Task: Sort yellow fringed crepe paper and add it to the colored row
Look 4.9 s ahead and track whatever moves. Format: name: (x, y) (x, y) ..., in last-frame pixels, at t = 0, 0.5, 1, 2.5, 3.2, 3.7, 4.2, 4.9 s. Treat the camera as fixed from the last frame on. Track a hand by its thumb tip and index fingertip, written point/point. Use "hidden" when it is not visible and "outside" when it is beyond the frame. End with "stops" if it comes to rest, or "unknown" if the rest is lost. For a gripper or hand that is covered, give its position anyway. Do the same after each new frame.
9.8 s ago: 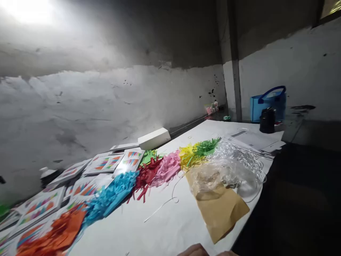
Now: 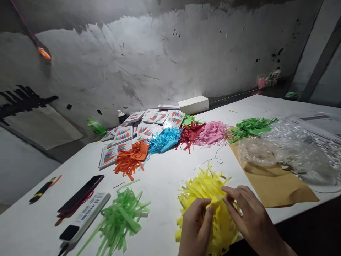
stack of yellow fringed crepe paper: (207, 208) (208, 205) (209, 207) (176, 164) (231, 127) stops
yellow fringed crepe paper sheet: hidden hidden hidden hidden hidden (222, 186) (209, 199) (201, 199)
left hand: (212, 206)/(215, 207) (211, 211)/(212, 203) (211, 209)/(214, 209) (152, 143)/(153, 148) (257, 150)/(253, 141) (216, 194)/(212, 170) (204, 206)/(216, 199) (169, 191)/(172, 191)
right hand: (227, 203)/(220, 197) (222, 206)/(220, 212) (220, 208)/(226, 212) unknown

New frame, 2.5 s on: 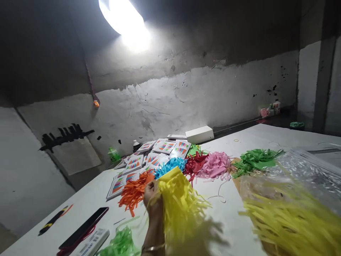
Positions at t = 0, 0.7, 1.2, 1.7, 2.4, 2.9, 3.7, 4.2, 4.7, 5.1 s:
stack of yellow fringed crepe paper: (178, 199) (235, 159) stops
yellow fringed crepe paper sheet: hidden hidden (214, 231) (200, 246) (198, 248) outside outside outside outside outside
left hand: (157, 177)/(157, 181) (258, 190)/(255, 178) (207, 240)/(205, 211) (192, 252)/(209, 247) (166, 233)/(170, 233) (191, 251)/(198, 251) outside outside outside outside

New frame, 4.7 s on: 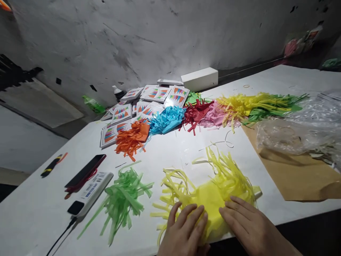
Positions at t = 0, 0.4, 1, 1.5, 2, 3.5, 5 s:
yellow fringed crepe paper sheet: (209, 205) (209, 204) (206, 207) (202, 206) (201, 207) (206, 213) (204, 211)
left hand: (213, 239)/(212, 217) (208, 228)/(218, 222) (193, 209)/(197, 217) (191, 203)/(191, 211) (199, 211)/(203, 215) (194, 215)/(199, 218) (199, 213)/(200, 221)
right hand: (236, 221)/(218, 213) (235, 219)/(219, 213) (216, 198)/(214, 204) (215, 197)/(207, 199) (212, 214)/(206, 215) (221, 207)/(217, 214) (210, 212)/(210, 221)

